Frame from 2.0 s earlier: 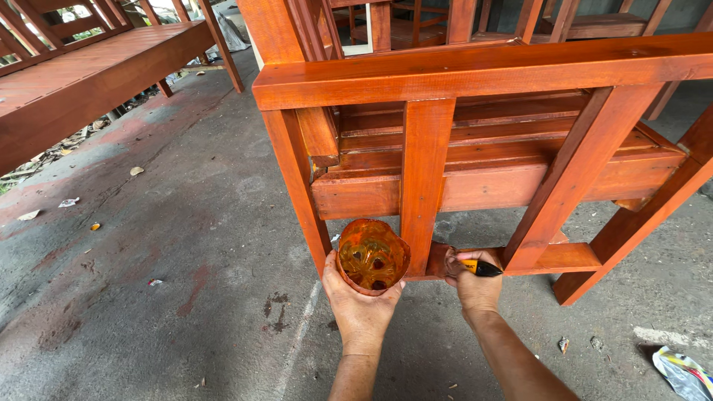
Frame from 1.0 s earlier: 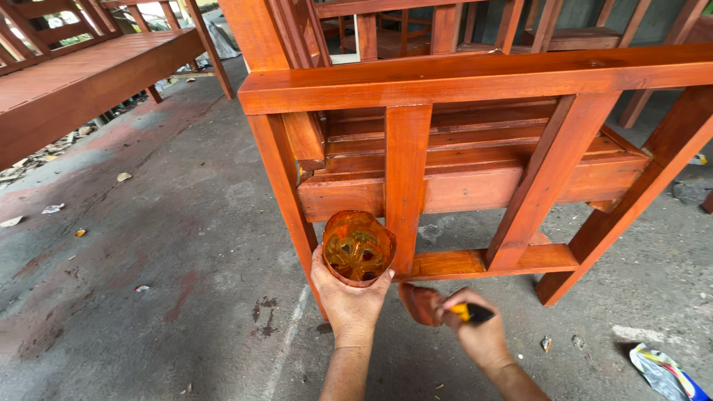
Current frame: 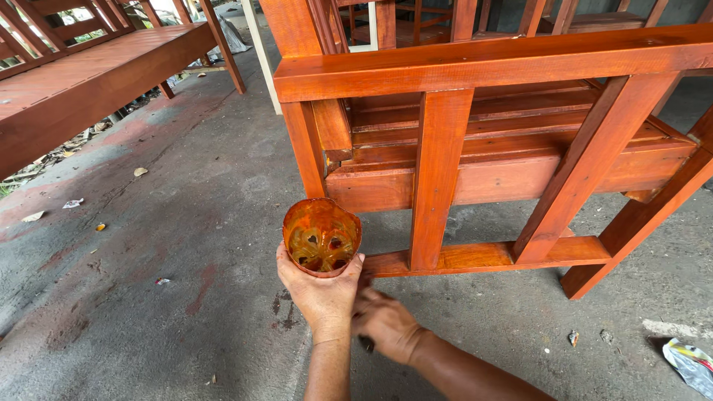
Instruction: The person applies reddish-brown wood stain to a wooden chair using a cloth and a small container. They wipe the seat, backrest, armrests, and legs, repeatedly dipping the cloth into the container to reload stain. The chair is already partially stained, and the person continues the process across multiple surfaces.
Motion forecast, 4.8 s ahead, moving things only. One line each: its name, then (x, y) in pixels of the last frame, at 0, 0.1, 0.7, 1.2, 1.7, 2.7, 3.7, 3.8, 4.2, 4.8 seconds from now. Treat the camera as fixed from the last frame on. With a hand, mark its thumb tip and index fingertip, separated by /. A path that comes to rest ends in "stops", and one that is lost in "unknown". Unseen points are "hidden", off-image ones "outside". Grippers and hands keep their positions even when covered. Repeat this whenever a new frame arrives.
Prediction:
cut plastic stain container: (321, 237) (320, 235) (356, 224) (354, 224) (372, 226) (357, 230) (362, 238) (366, 236) (360, 240) (362, 245)
stain-soaked cloth: (362, 292) (376, 291) (458, 283) (397, 283) (506, 281) (494, 283) (461, 274) (462, 272) (455, 229) (449, 238)
yellow and black brush: (365, 341) (366, 352) (490, 331) (405, 328) (536, 324) (509, 307) (513, 273) (516, 271) (498, 220) (459, 216)
left hand: (363, 253)/(282, 242) (362, 251)/(279, 241) (399, 246)/(318, 230) (395, 244)/(316, 228) (411, 248)/(335, 229) (402, 243)/(320, 228) (400, 254)/(325, 237) (404, 253)/(330, 235) (397, 260)/(321, 241) (396, 264)/(321, 245)
right hand: (366, 328)/(345, 327) (362, 337)/(346, 339) (483, 319)/(468, 318) (409, 318)/(384, 306) (536, 312)/(506, 308) (502, 304)/(492, 293) (475, 264)/(481, 260) (477, 263)/(487, 258) (462, 208)/(476, 207) (434, 221)/(445, 215)

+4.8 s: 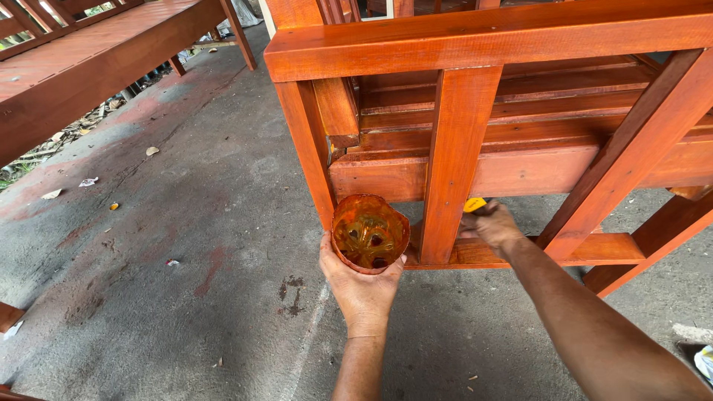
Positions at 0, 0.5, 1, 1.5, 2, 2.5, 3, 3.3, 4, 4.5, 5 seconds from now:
cut plastic stain container: (370, 234) (369, 241) (375, 236) (379, 230) (384, 225) (375, 219) (328, 216) (340, 218) (332, 218) (356, 218) (359, 218)
stain-soaked cloth: (465, 228) (475, 232) (468, 251) (490, 259) (468, 279) (445, 275) (395, 236) (406, 255) (404, 236) (430, 257) (442, 250)
yellow and black brush: (477, 205) (509, 206) (510, 269) (554, 280) (526, 297) (478, 327) (385, 278) (399, 276) (433, 272) (459, 269) (481, 278)
left hand: (406, 255)/(327, 232) (401, 261)/(325, 235) (411, 257)/(330, 231) (416, 255)/(336, 227) (422, 249)/(342, 223) (415, 244)/(334, 221) (373, 234)/(288, 225) (380, 239)/(297, 222) (375, 238)/(290, 223) (395, 239)/(313, 218) (399, 238)/(320, 217)
right hand: (448, 210)/(461, 202) (474, 212)/(484, 203) (477, 247)/(491, 245) (511, 249)/(524, 252) (486, 277)/(498, 278) (456, 312)/(442, 300) (399, 278)/(379, 251) (383, 282)/(378, 269) (384, 257)/(380, 248) (447, 276)/(439, 273) (462, 269)/(453, 272)

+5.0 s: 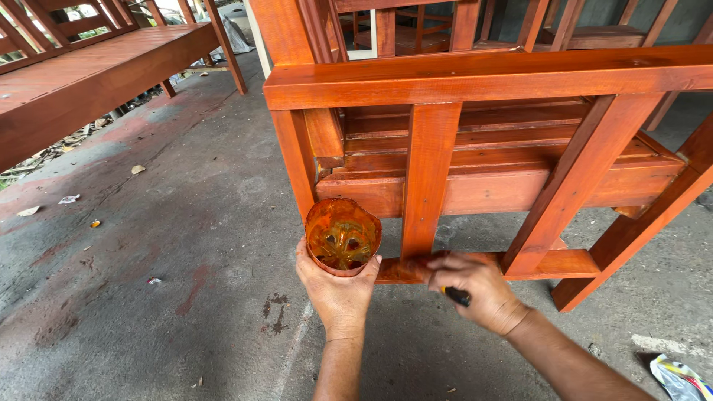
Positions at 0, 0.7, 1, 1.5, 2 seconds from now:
cut plastic stain container: (342, 237) (332, 235) (320, 237) (336, 235) (341, 233)
stain-soaked cloth: (419, 267) (429, 253) (422, 285) (429, 274) (435, 254)
yellow and black brush: (455, 294) (476, 321) (460, 323) (468, 290) (478, 274)
left hand: (379, 256)/(305, 236) (373, 254)/(294, 240) (362, 254)/(283, 245) (377, 255)/(299, 238) (381, 254)/(305, 236)
right hand: (437, 286)/(429, 288) (453, 301)/(448, 298) (454, 315)/(431, 314) (446, 289)/(438, 292) (461, 275)/(455, 275)

